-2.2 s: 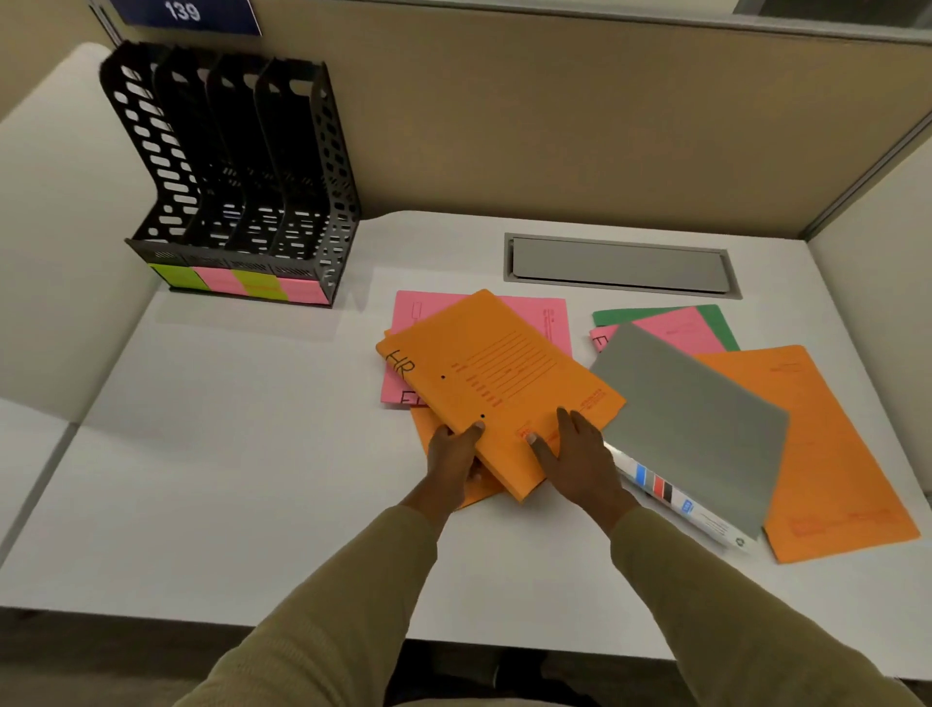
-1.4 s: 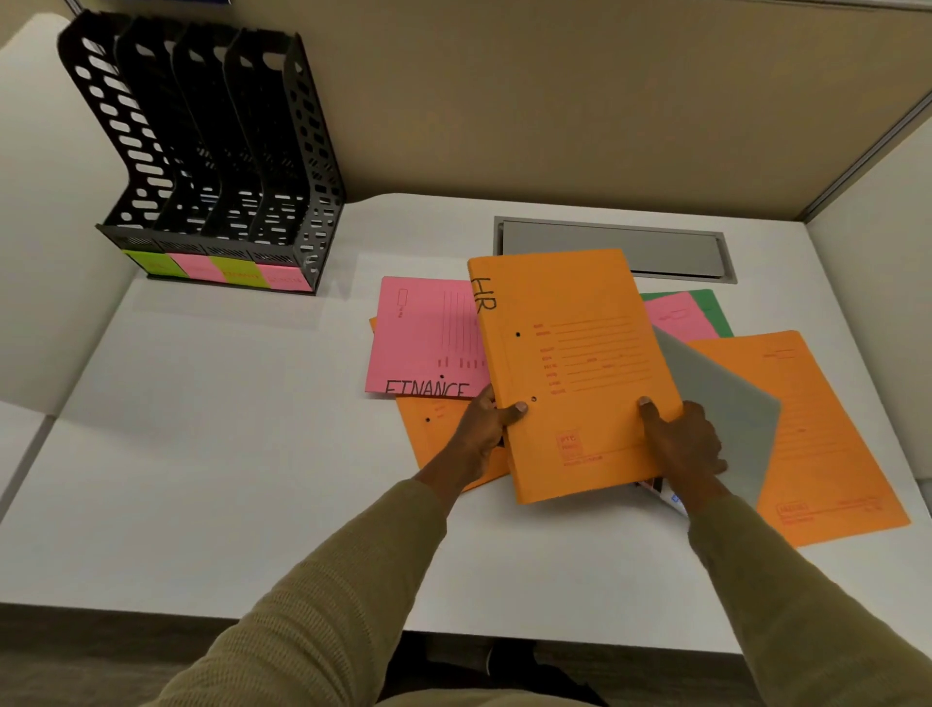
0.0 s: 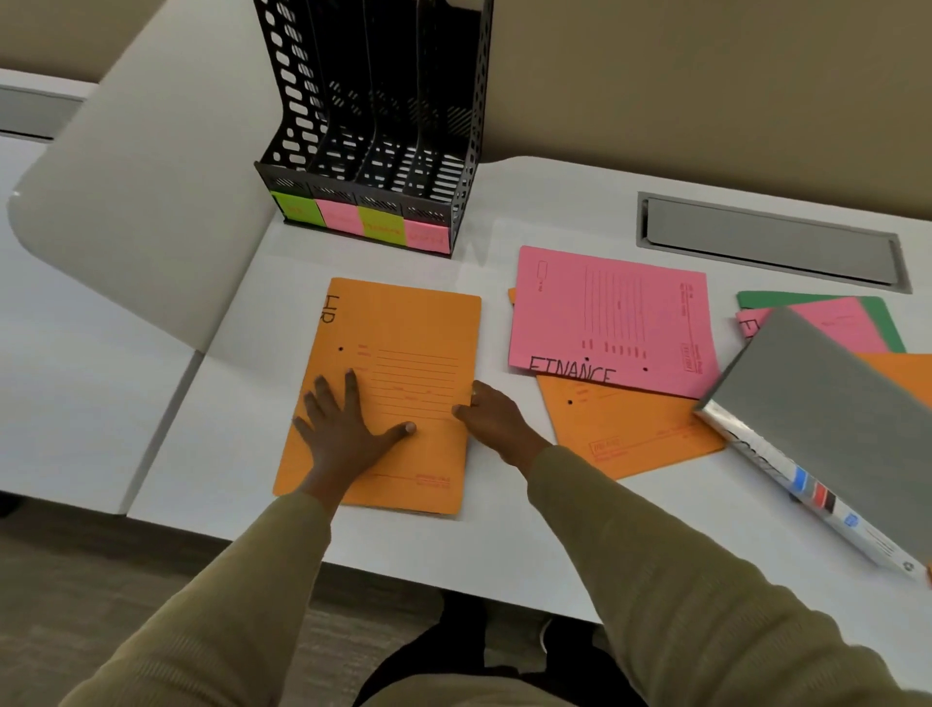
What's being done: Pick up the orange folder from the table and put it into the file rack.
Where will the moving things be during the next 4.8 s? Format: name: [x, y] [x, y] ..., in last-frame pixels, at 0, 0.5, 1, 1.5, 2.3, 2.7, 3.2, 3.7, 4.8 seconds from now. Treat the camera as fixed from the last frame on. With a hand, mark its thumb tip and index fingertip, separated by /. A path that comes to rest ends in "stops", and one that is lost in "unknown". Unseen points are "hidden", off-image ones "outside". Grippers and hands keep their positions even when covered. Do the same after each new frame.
pink FINANCE folder: [612, 321] [612, 321] [635, 307] [640, 218] [651, 368] [648, 359] [651, 362] [601, 399] [560, 389]
orange ADMIN folder: [623, 420] [623, 420] [623, 420] [623, 420] [604, 446] [616, 423] [584, 307] [636, 163] [652, 387]
gray SPORTS binder: [830, 430] [830, 430] [830, 430] [830, 430] [830, 430] [830, 430] [830, 430] [830, 430] [808, 420]
left hand: [413, 426]/[347, 372] [516, 394]/[484, 356] [543, 324]/[541, 322] [512, 216]/[513, 209] [570, 370]/[548, 380] [567, 370]/[581, 364] [516, 284]/[519, 281] [509, 180]/[510, 169] [557, 361]/[552, 353]
right hand: [456, 405]/[462, 392] [575, 420]/[594, 398] [588, 434]/[608, 411] [729, 319]/[697, 335] [695, 416]/[699, 413] [673, 426]/[677, 427] [658, 434]/[654, 435] [592, 479]/[582, 484] [801, 498]/[830, 428]

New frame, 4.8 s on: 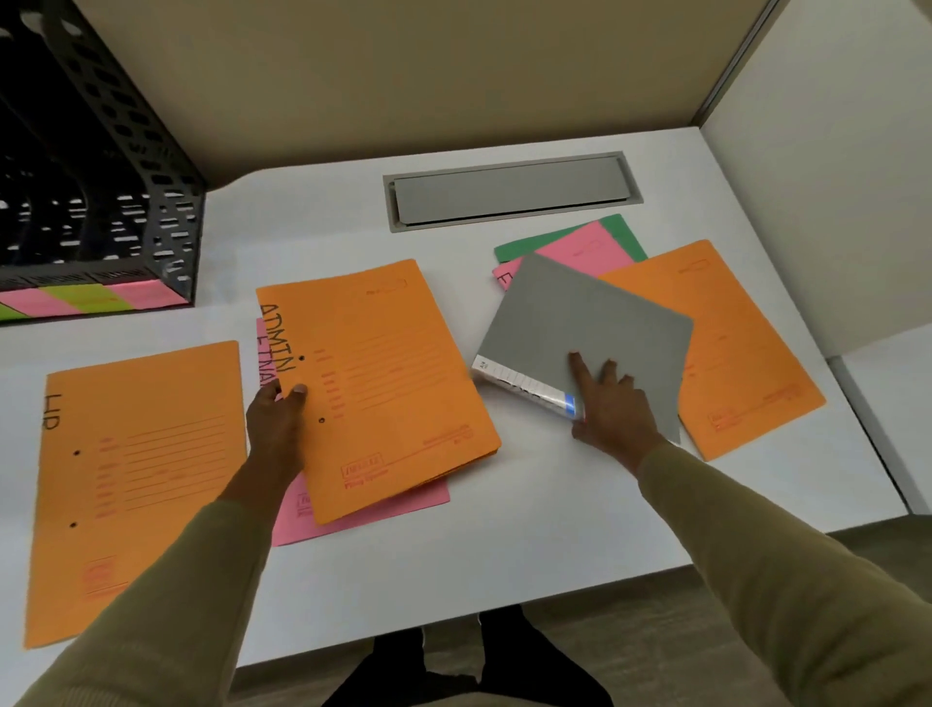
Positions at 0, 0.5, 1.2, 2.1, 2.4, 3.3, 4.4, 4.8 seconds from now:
pink FINANCE folder: [580, 252] [580, 252] [580, 252] [589, 291] [594, 269] [415, 388] [323, 395] [323, 395]
orange ADMIN folder: [376, 386] [460, 408] [521, 416] stops
gray SPORTS binder: [585, 347] [590, 283] [509, 328] [458, 408] [513, 409] [513, 399] [513, 399] [578, 392]
left hand: [302, 386]/[303, 377] [392, 404]/[393, 393] [482, 320]/[466, 330] [384, 398]/[373, 385] [444, 390]/[437, 375] [363, 391]/[360, 382] [445, 387]/[426, 386] [496, 375]/[484, 382]
right hand: [578, 426]/[583, 354] [613, 336]/[632, 290] [485, 394]/[500, 335] [598, 370]/[603, 340] [622, 339]/[623, 322] [410, 436]/[424, 396] [531, 408]/[573, 372] [557, 404]/[591, 380]

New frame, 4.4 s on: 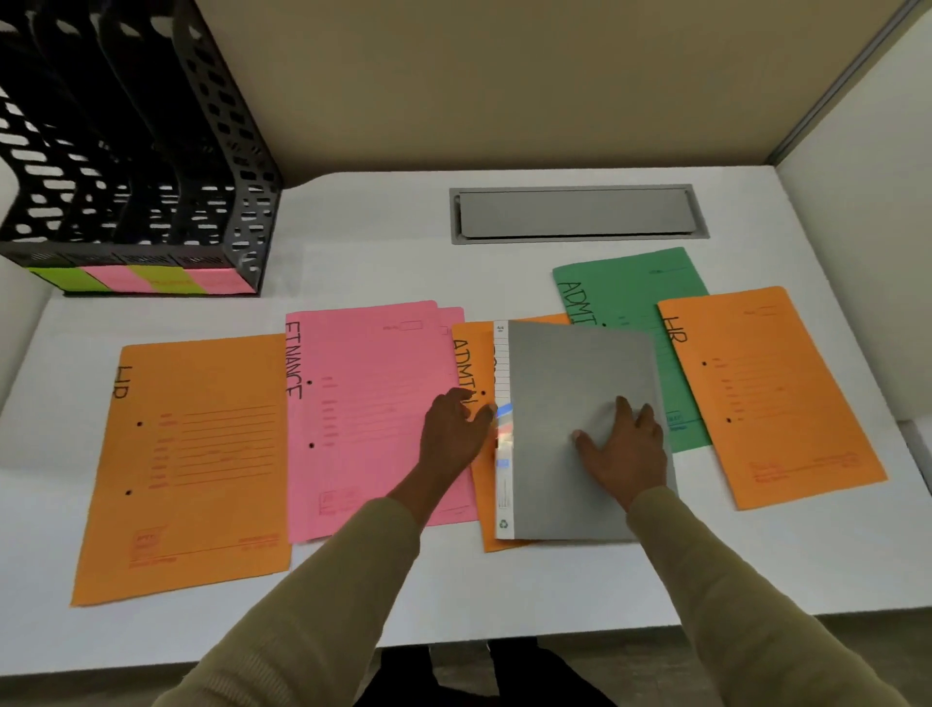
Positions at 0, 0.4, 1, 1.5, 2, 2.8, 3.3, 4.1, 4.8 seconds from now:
orange HR folder: [767, 394] [767, 394] [767, 394] [767, 394] [767, 394] [767, 394] [767, 394] [774, 322] [789, 328]
gray SPORTS binder: [580, 430] [638, 432] [505, 401] [455, 414] [364, 423] [356, 443] [390, 423] [573, 391] [759, 376]
green ADMIN folder: [633, 306] [633, 306] [633, 306] [633, 306] [635, 341] [552, 380] [573, 369] stops
left hand: [496, 403]/[475, 400] [548, 398]/[534, 402] [404, 379]/[397, 376] [372, 394]/[355, 390] [282, 406]/[280, 400] [287, 421]/[290, 416] [320, 397]/[323, 396] [555, 365]/[556, 368] [702, 438]/[686, 377]
right hand: [579, 435]/[625, 403] [607, 434]/[642, 414] [623, 437]/[659, 390] [615, 441]/[654, 381] [619, 416]/[615, 407] [502, 499]/[525, 428] [629, 431]/[676, 391] [793, 381]/[802, 377] [801, 379]/[802, 343]

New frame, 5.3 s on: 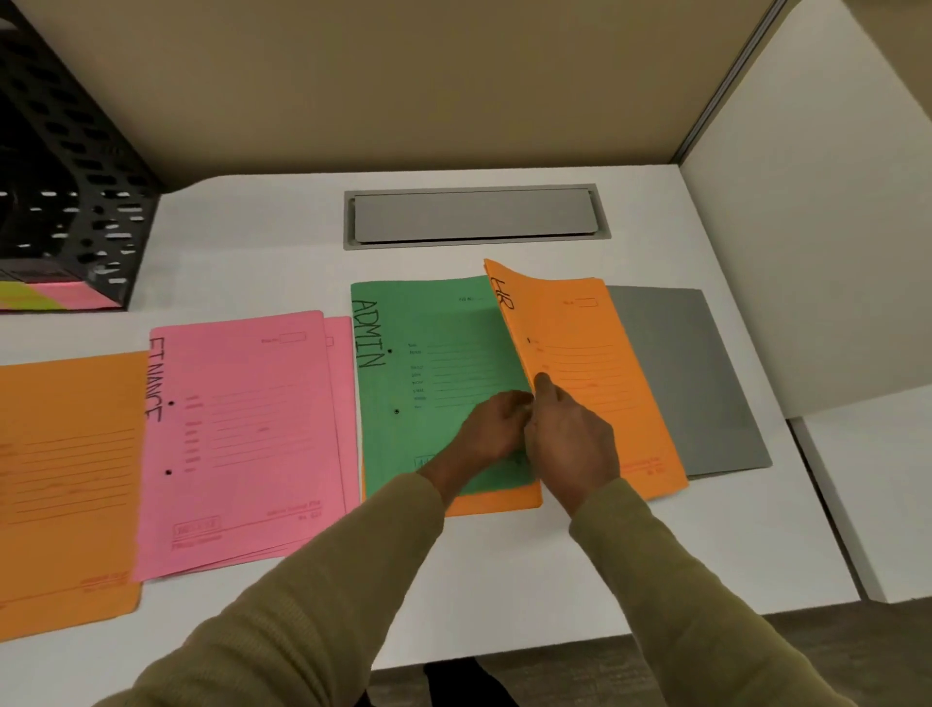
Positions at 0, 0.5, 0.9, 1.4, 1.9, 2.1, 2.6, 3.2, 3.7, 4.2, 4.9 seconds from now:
orange HR folder: [590, 372] [412, 413] [184, 457] [6, 496] [23, 491] [23, 491] [29, 480] outside outside outside outside
left hand: [535, 408]/[534, 416] [327, 403]/[330, 382] [42, 448]/[51, 435] outside outside outside outside outside outside outside outside
right hand: [543, 407]/[546, 368] [376, 438]/[420, 391] [219, 448]/[236, 433] [38, 513]/[79, 469] [37, 549]/[91, 500] [38, 561]/[99, 501] [4, 512]/[83, 465] outside/[75, 360] outside outside unknown

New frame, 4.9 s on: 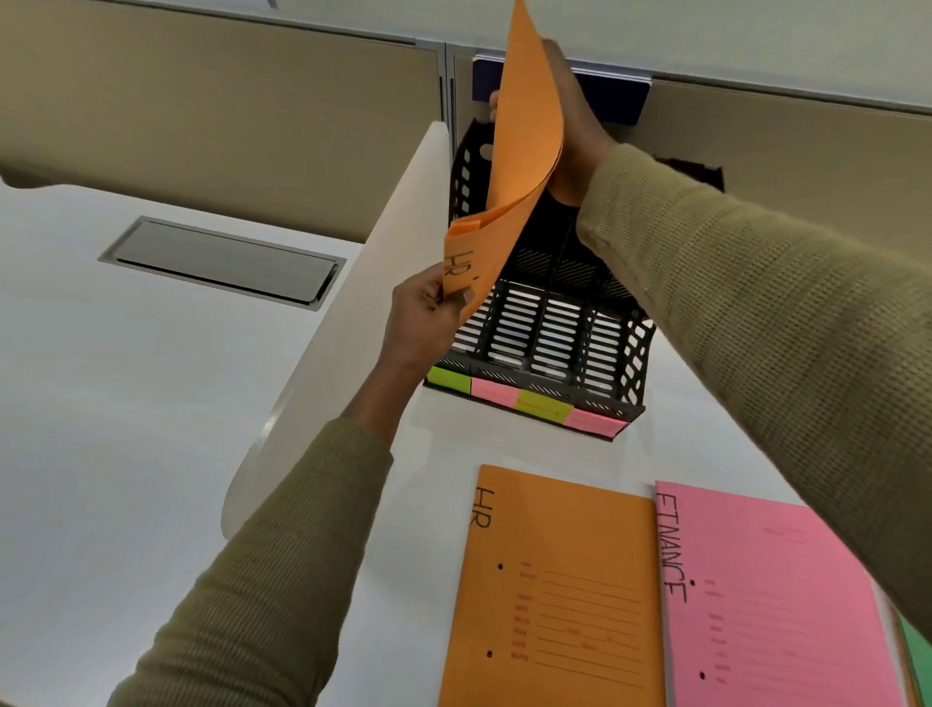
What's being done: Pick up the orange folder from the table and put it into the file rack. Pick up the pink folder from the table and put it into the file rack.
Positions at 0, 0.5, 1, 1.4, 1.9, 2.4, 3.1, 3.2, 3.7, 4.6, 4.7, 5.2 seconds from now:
orange HR folder: [561, 601] [561, 601] [561, 601] [557, 629] [509, 507] [467, 305] [462, 197] [467, 197] [457, 233] [468, 233] stops
orange HR folder: [507, 189] [473, 235] [417, 197] stops
left hand: [462, 298]/[473, 293] [457, 312]/[443, 288] [481, 505]/[447, 483] [503, 539]/[484, 538] [490, 437]/[481, 426] [411, 328]/[413, 294] [435, 240]/[431, 208] [444, 238]/[440, 204] [435, 274]/[430, 250] [446, 330]/[427, 315] [448, 352]/[429, 339] [596, 506]/[570, 490]

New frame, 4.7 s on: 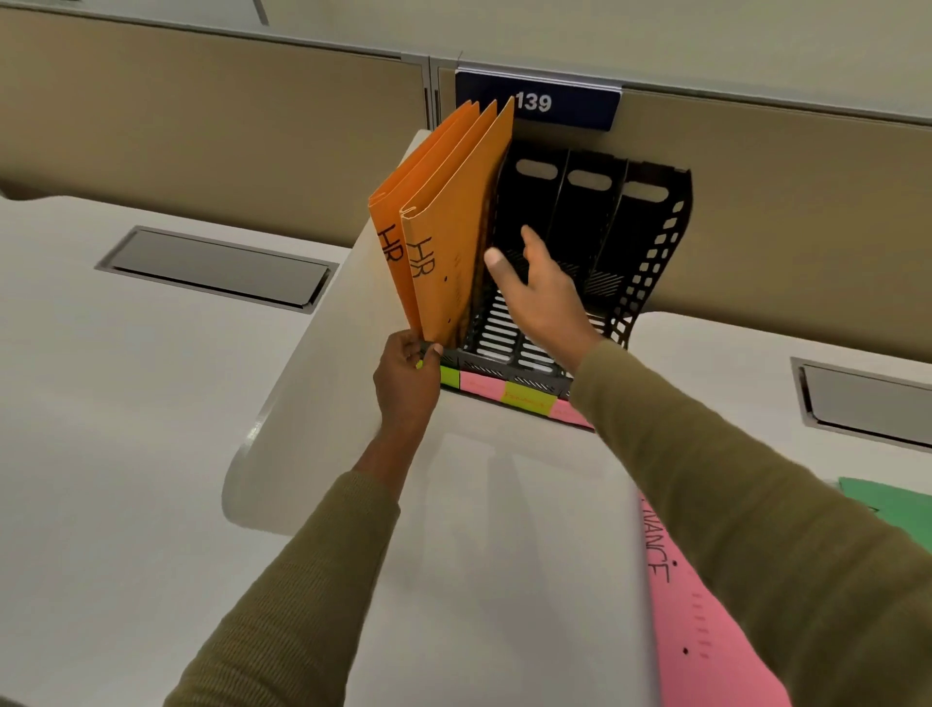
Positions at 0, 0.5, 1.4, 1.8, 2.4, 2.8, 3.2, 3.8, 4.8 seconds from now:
pink FINANCE folder: [745, 613] [745, 613] [745, 613] [745, 613] [745, 613] [745, 613] [745, 613] [745, 613] [725, 492]
pink FINANCE folder: [699, 627] [699, 627] [758, 585] [705, 446] [567, 272] [581, 231] [585, 275] [601, 282] [601, 282]
left hand: [436, 346]/[418, 334] [579, 488]/[555, 474] [778, 613]/[766, 585] [705, 518]/[713, 487] [557, 351]/[554, 314] [566, 314]/[579, 285] [546, 339]/[542, 316] [607, 482]/[583, 461] [767, 545]/[774, 518]
right hand: [491, 254]/[528, 225] [612, 485]/[633, 438] [814, 633]/[819, 615] [797, 433]/[755, 434] [655, 151]/[591, 189] [661, 62]/[602, 98] [594, 163]/[613, 148] [697, 411]/[699, 398] [852, 523]/[828, 520]

